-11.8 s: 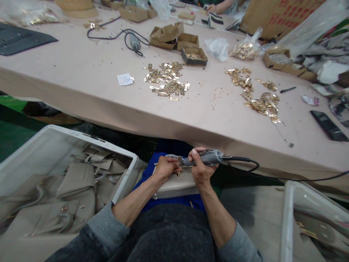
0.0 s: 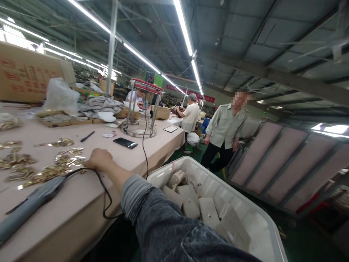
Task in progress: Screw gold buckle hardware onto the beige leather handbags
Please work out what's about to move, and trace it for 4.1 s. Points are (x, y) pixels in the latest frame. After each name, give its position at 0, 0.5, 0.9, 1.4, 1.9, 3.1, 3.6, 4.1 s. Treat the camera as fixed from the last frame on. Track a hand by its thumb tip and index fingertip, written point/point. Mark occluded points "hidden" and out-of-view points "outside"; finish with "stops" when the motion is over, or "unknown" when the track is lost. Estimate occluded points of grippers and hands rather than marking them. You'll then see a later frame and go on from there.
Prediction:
right hand: (86, 165)/(96, 159) (88, 167)/(94, 162) (54, 184)/(61, 179) unknown

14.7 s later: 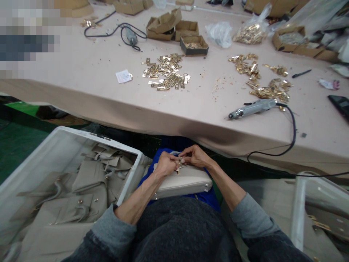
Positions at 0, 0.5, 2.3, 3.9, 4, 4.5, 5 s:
gray corded electric screwdriver: (252, 109) (252, 109) (254, 107) (259, 106) (259, 106) (259, 106) (272, 101)
beige leather handbag: (182, 181) (183, 180) (194, 174) stops
right hand: (182, 161)/(179, 159) (180, 154)/(179, 154) (254, 101)/(278, 105) (185, 92)/(196, 83) (193, 91)/(204, 83) (281, 79)/(299, 88) (267, 96)/(268, 99)

